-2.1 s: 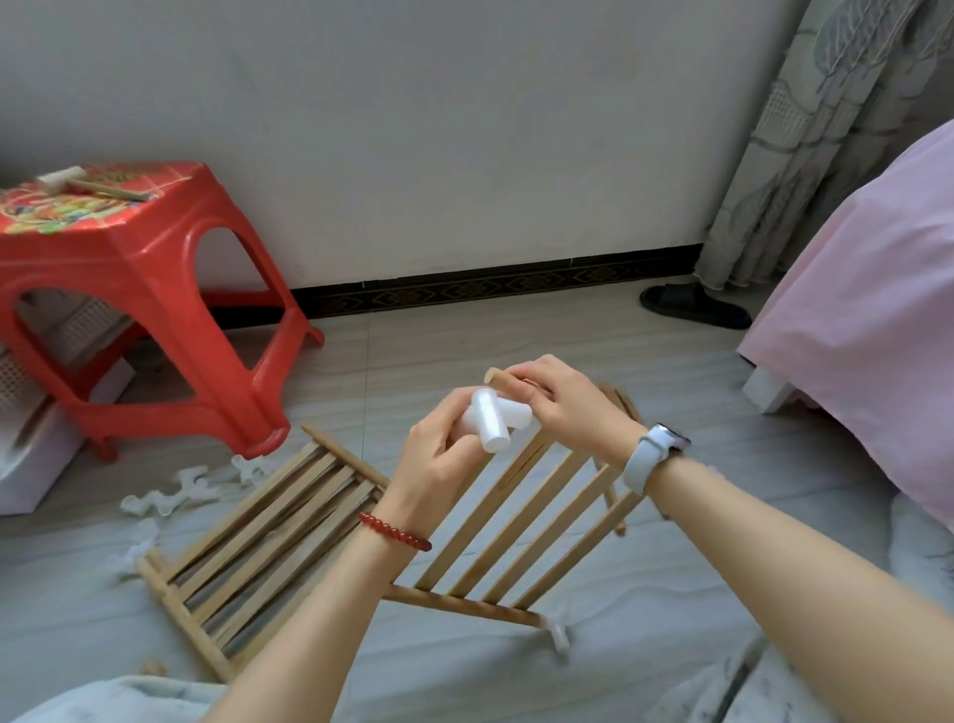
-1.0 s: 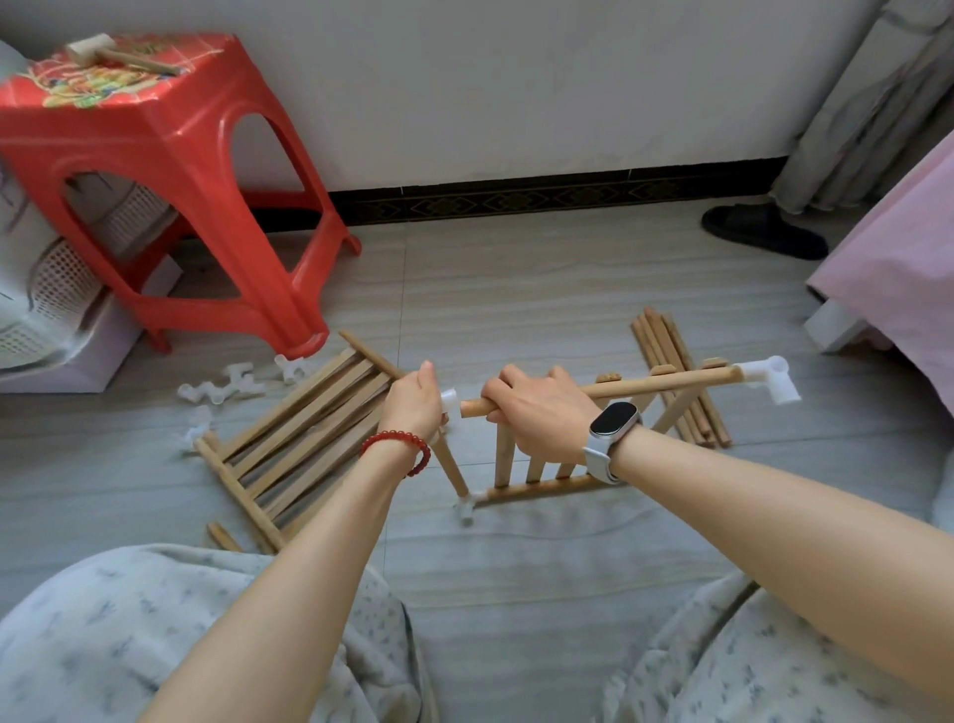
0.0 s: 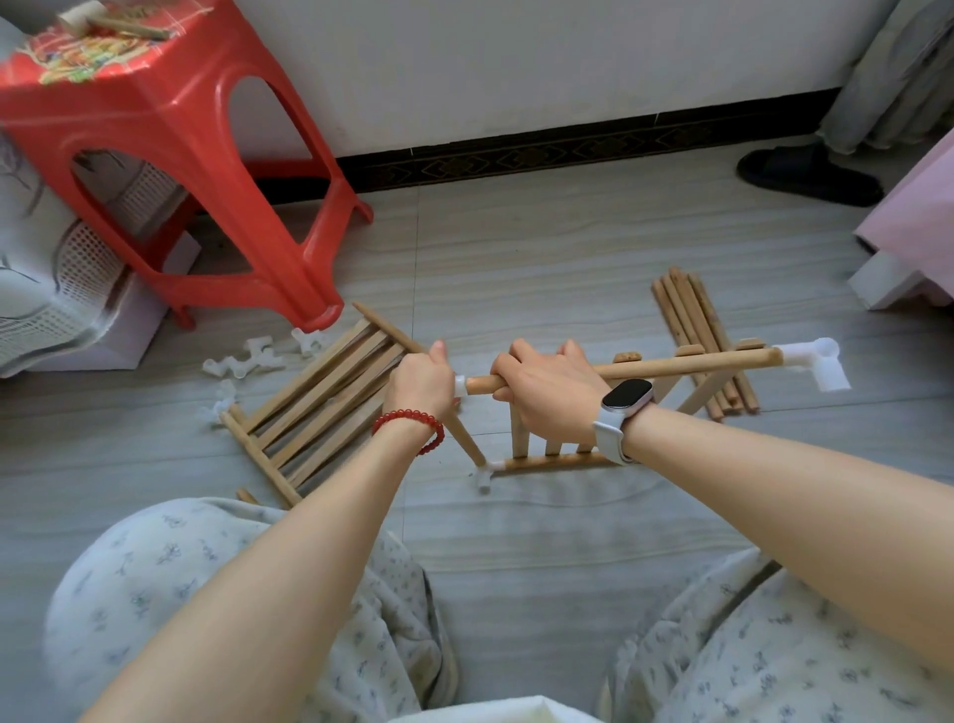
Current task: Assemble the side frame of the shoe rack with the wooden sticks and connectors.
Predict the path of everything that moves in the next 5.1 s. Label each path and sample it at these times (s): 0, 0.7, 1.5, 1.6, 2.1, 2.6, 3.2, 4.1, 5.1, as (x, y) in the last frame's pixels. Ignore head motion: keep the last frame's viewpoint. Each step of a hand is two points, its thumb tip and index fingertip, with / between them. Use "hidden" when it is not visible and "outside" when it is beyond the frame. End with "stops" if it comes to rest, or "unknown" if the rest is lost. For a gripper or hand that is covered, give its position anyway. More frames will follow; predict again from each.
slatted wooden rack panel with white connectors: (596, 425) (591, 427) (593, 414) (592, 414) (592, 417) (600, 420) (634, 377) (582, 416) (579, 361)
round wooden stick: (724, 343) (724, 343) (724, 343) (724, 343) (724, 343) (724, 343) (724, 343) (728, 325) (636, 219)
left hand: (433, 334)/(447, 380) (443, 329)/(452, 372) (450, 324)/(461, 368) (447, 321)/(459, 367) (468, 326)/(486, 372) (466, 311)/(485, 358) (595, 293)/(594, 272) (604, 338)/(608, 329) (498, 265)/(520, 239)
right hand: (501, 379)/(502, 380) (501, 381)/(503, 384) (496, 376)/(494, 380) (496, 380)/(496, 383) (499, 368)/(493, 337) (516, 371)/(535, 364) (720, 263)/(706, 257) (731, 352)/(737, 352) (638, 212)/(627, 228)

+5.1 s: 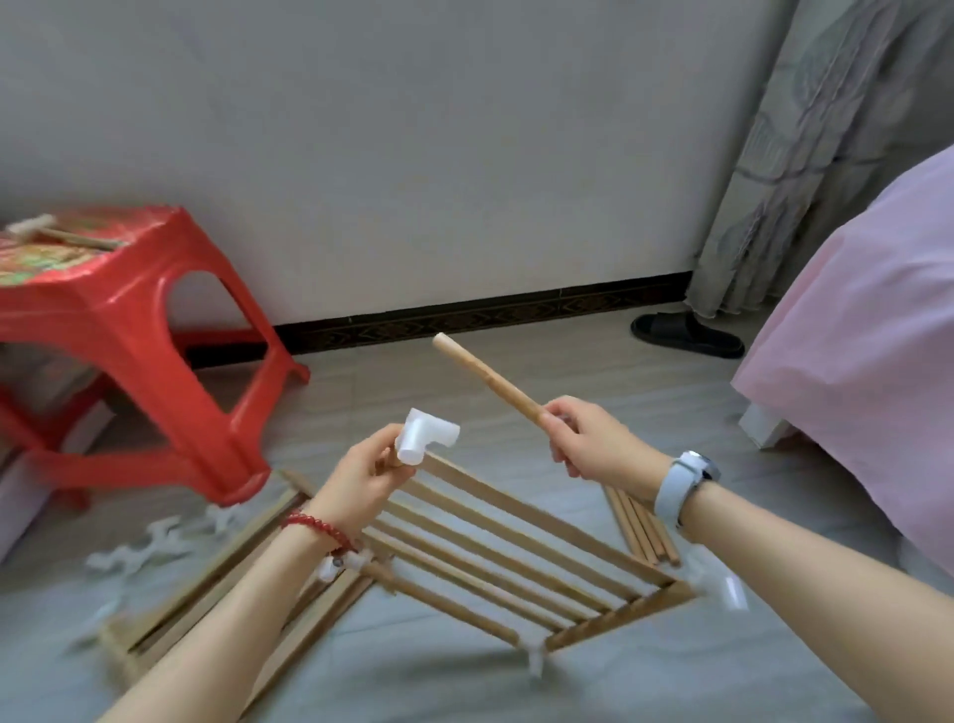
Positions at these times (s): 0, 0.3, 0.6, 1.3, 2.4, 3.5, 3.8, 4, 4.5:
slatted wooden rack panel with white connectors: (499, 559) (475, 623) (489, 638) (503, 650) (465, 659) (468, 669) (466, 672) (481, 671) (509, 671)
round wooden stick: (537, 413) (491, 498) (501, 521) (542, 535) (497, 566) (506, 609) (500, 612) (493, 602) (488, 623)
white plastic corner connector: (721, 587) (677, 543) (640, 506) (660, 516) (633, 526) (654, 546) (648, 546) (648, 549) (647, 555)
left hand: (413, 461)/(432, 438) (345, 562)/(350, 551) (349, 613)/(352, 560) (361, 579)/(362, 548) (334, 545)/(359, 575) (285, 591)/(304, 606) (287, 586)/(300, 611) (293, 578)/(298, 604) (582, 593)/(533, 610)
right hand: (537, 408)/(530, 420) (466, 493)/(464, 488) (461, 522)/(463, 511) (456, 543)/(455, 528) (407, 585)/(417, 587) (407, 638)/(431, 639) (410, 633)/(421, 634) (537, 509)/(518, 508) (610, 524)/(620, 551)

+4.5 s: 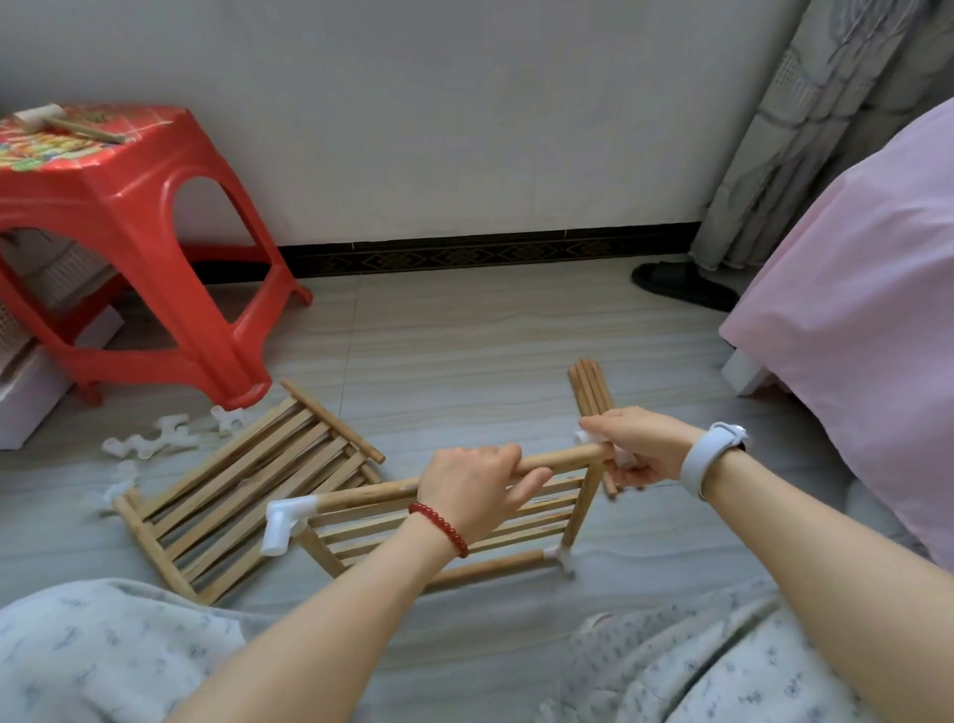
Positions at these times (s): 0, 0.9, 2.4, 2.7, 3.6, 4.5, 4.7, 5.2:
slatted wooden rack panel with white connectors: (477, 525) (479, 525) (488, 488) (485, 458) (469, 495) (481, 508) stops
round wooden stick: (462, 480) (453, 488) (426, 443) (402, 414) (351, 517) (357, 521) stops
white plastic corner connector: (608, 447) (601, 443) (561, 377) (521, 319) (351, 465) (350, 465) (352, 463) (361, 473)
left hand: (545, 463)/(502, 479) (502, 469)/(519, 464) (487, 396)/(483, 411) (466, 373)/(448, 407) (327, 417)/(350, 451) (305, 429)/(320, 445) (307, 427)/(325, 443) (327, 436)/(342, 454)
right hand: (579, 420)/(585, 444) (574, 455)/(588, 452) (567, 336)/(574, 375) (586, 271)/(548, 285) (397, 438)/(389, 426) (389, 456)/(389, 444) (389, 459)/(389, 447) (399, 467)/(398, 451)

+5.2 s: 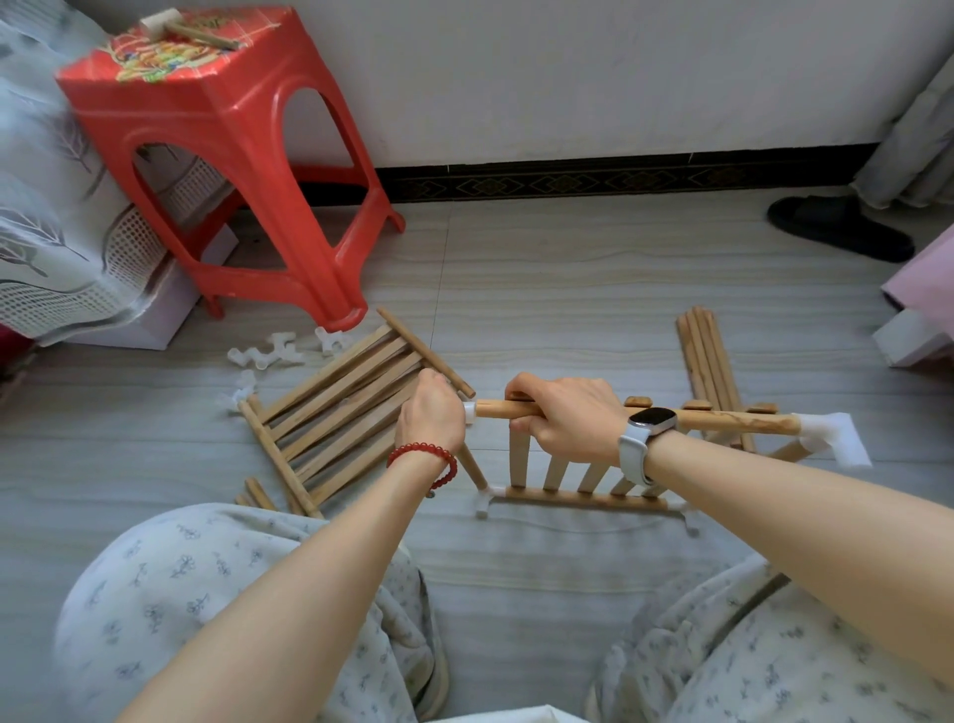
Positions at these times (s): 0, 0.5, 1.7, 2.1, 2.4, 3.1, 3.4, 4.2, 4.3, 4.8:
slatted wooden rack panel with white connectors: (599, 465) (621, 462) (642, 450) (645, 442) (649, 441) (555, 401) (504, 387) (529, 387) (544, 383) (603, 425)
round wooden stick: (468, 461) (480, 452) (497, 439) (498, 439) (497, 438) (430, 352) (396, 273) (431, 259) (433, 267) (464, 425)
white plastic corner connector: (467, 411) (475, 413) hidden (493, 420) (493, 415) (481, 260) (538, 182) (581, 155) (565, 176) (476, 362)
left hand: (435, 371)/(448, 391) (463, 392)/(472, 388) (477, 362)/(491, 381) (511, 371)/(516, 379) (502, 357)/(505, 375) (505, 247)/(493, 240) (556, 183)/(549, 143) (529, 190)/(549, 179) (526, 205)/(548, 200) (457, 336)/(469, 361)
right hand: (507, 411)/(505, 394) (524, 405)/(516, 399) (542, 410)/(530, 403) (544, 405)/(537, 387) (529, 404)/(528, 395) (520, 306)/(518, 299) (546, 253)/(552, 206) (596, 230)/(593, 184) (588, 244)/(577, 207) (510, 368)/(512, 357)

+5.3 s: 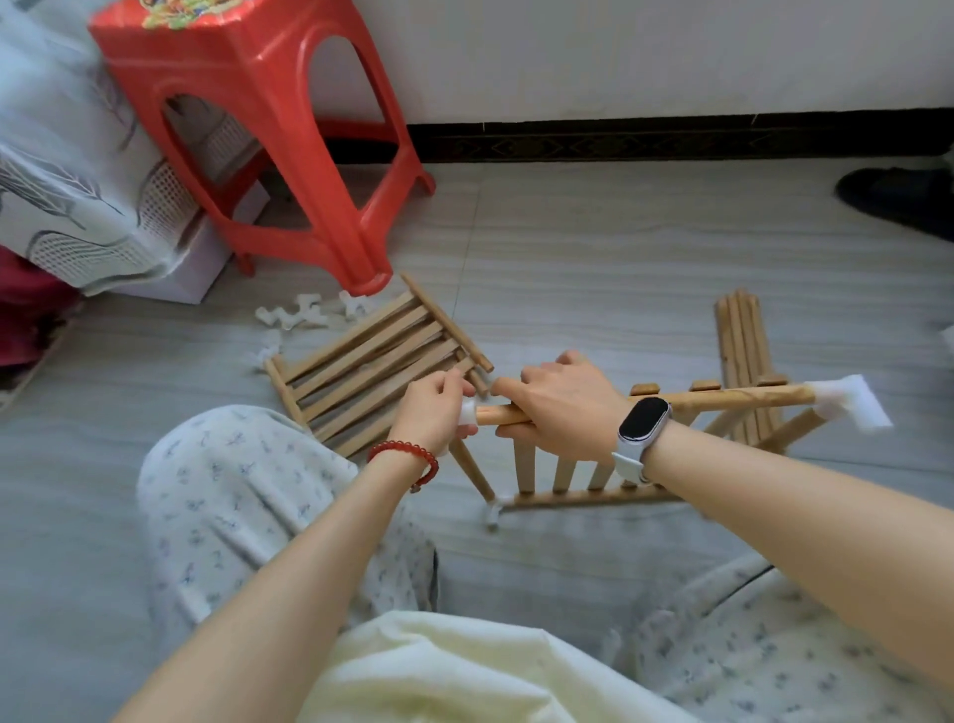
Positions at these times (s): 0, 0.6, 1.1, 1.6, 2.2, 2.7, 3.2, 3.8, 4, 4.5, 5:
slatted wooden rack panel with white connectors: (611, 455) (627, 477) (644, 471) (649, 470) (657, 452) (582, 415) (442, 359) (457, 364) (456, 368) (518, 357) (534, 358)
round wooden stick: (468, 467) (479, 454) (492, 451) (495, 453) (495, 458) (437, 380) (398, 281) (437, 349) (442, 351) (496, 378) (492, 324)
white plastic corner connector: (467, 413) (478, 414) (478, 413) hidden hidden (455, 309) (556, 290) (612, 331) (627, 346) (661, 337) (684, 270)
left hand: (454, 365)/(476, 388) (471, 359)/(480, 382) (452, 345)/(465, 369) (469, 361)/(476, 388) (479, 361)/(491, 414) (441, 277)/(471, 312) (544, 273)/(555, 253) (526, 333)/(500, 335) (521, 346)/(485, 359) (564, 372)/(546, 375) (596, 302)/(552, 327)
right hand: (492, 420)/(501, 389) (535, 402)/(529, 404) (538, 412)/(532, 420) (545, 416)/(532, 423) (533, 416)/(521, 414) (528, 335)/(518, 327) (615, 286)/(574, 271) (606, 344)/(592, 322) (606, 300)/(600, 339) (677, 303)/(640, 315) (712, 210)/(644, 255)

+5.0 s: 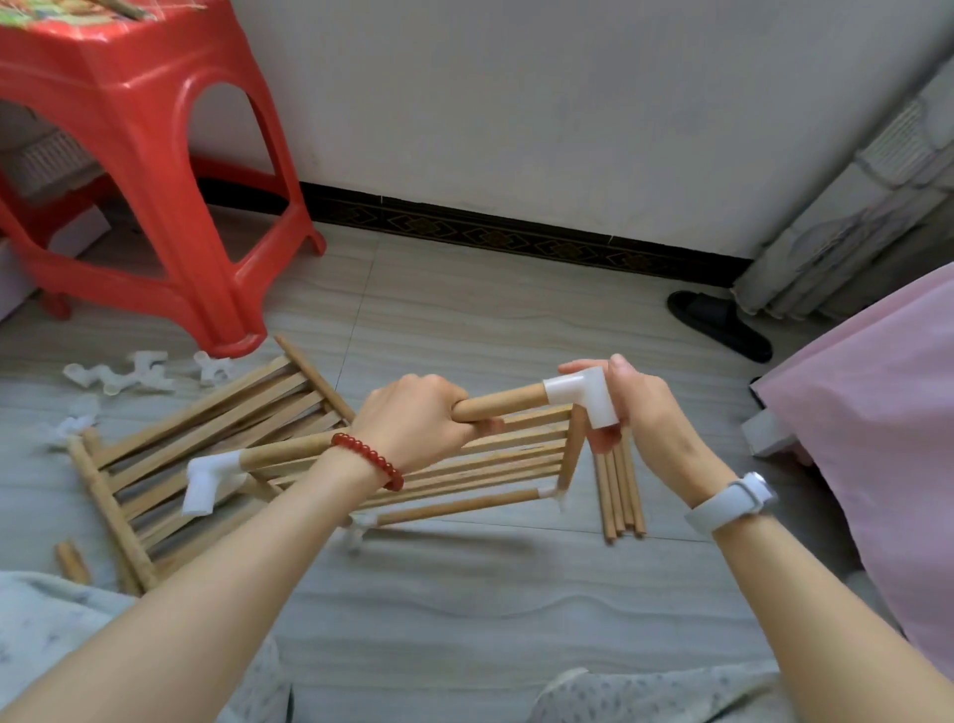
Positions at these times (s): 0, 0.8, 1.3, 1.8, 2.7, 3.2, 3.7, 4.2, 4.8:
slatted wooden rack panel with white connectors: (440, 470) (490, 446) (539, 498) (532, 503) (541, 514) (540, 513) (550, 513) (556, 525) (573, 525)
round wooden stick: (395, 428) (444, 365) (400, 494) (393, 504) (400, 508) (401, 507) (404, 507) (412, 524) hidden
white plastic corner connector: (586, 392) (584, 318) (391, 431) (398, 447) (411, 447) (406, 451) (402, 455) (404, 484) hidden
left hand: (505, 413)/(459, 433) (510, 364)/(468, 376) (394, 379)/(410, 432) (395, 411)/(400, 437) (424, 399)/(424, 455) (438, 396)/(419, 458) (381, 392)/(411, 445) (375, 420)/(409, 463) (377, 453)/(405, 502)
right hand: (611, 343)/(550, 372) (595, 413)/(579, 386) (503, 433)/(491, 407) (442, 448)/(452, 417) (446, 443)/(447, 423) (451, 445)/(455, 423) (453, 450)/(459, 437) (468, 472)/(449, 468) (464, 508)/(440, 496)

